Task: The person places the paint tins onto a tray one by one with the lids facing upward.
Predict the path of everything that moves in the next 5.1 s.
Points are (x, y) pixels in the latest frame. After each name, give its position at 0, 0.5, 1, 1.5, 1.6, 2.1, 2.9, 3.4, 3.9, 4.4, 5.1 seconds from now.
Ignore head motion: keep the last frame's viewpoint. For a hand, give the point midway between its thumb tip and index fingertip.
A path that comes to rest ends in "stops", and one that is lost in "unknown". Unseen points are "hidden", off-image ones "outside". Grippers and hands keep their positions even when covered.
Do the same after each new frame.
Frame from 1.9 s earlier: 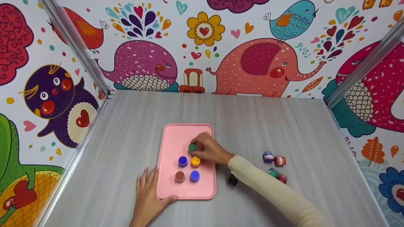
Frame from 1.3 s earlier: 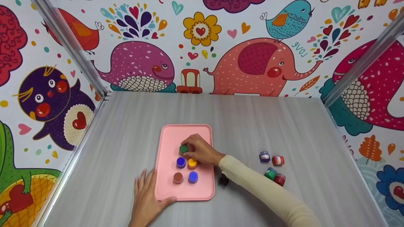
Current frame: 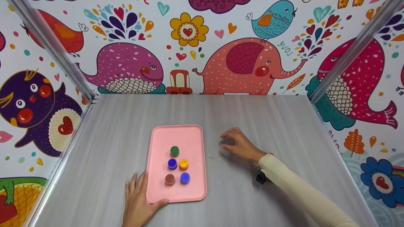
purple paint tin: (256, 153) (256, 153) (256, 152) (255, 154) (255, 154) (254, 154) (249, 150) (239, 149) (227, 149) (214, 149) (200, 148)
right hand: (221, 146) (238, 149) (251, 153) (255, 156) (255, 156) (252, 159) (247, 155) (238, 153) (225, 154) (213, 153) (198, 153)

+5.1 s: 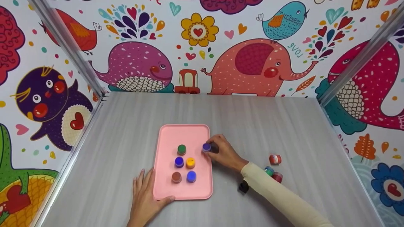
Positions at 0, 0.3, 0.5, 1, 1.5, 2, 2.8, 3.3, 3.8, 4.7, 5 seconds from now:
purple paint tin: (206, 148) (200, 148) (196, 149) (192, 150) stops
right hand: (205, 152) (199, 153) (195, 154) (191, 153) (199, 150) (217, 146) (247, 147) (263, 153) (269, 159) (272, 165) (274, 165)

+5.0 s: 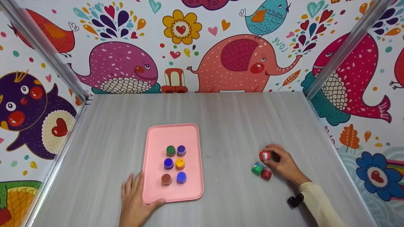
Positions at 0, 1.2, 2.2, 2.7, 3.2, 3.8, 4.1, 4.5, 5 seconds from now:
orange paint tin: (265, 155) (257, 146) (233, 142) (220, 140) (208, 139) (190, 138) (184, 138) (177, 138) (172, 140)
right hand: (263, 160) (254, 149) (231, 145) (218, 144) (205, 143) (188, 142) (182, 142) (173, 141) (170, 143)

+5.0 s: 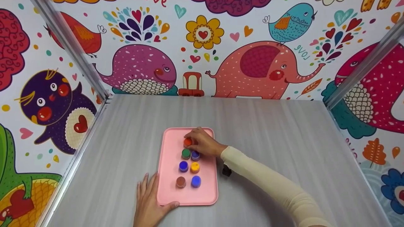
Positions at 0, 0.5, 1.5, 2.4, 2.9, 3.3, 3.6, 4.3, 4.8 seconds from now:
right hand: (185, 146) (199, 144) (239, 151) (269, 166) (273, 174) (272, 177) (270, 179) (265, 185) (264, 183)

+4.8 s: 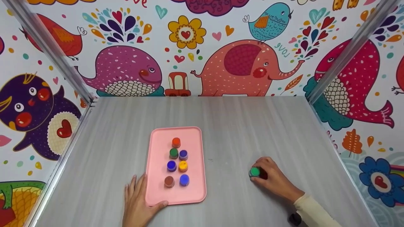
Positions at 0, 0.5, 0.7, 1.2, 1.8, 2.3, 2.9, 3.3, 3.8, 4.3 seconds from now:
light green paint tin: (254, 173) (248, 166) (243, 162) (232, 158) (218, 151) (206, 145) (193, 144) (187, 145) stops
right hand: (251, 177) (245, 171) (241, 167) (229, 163) (215, 156) (202, 150) (189, 148) (185, 150) (189, 148) (208, 147)

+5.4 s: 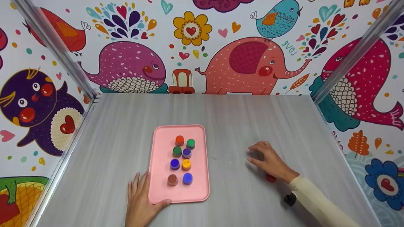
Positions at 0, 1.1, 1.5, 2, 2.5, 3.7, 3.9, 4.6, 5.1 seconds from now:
dark red paint tin: (271, 178) (271, 177) (271, 177) (269, 179) (268, 174) (239, 151) (232, 147) (215, 139) (201, 137)
right hand: (248, 158) (269, 172) (272, 175) (268, 180) (264, 177) (236, 155) (228, 151) (211, 144) (199, 140)

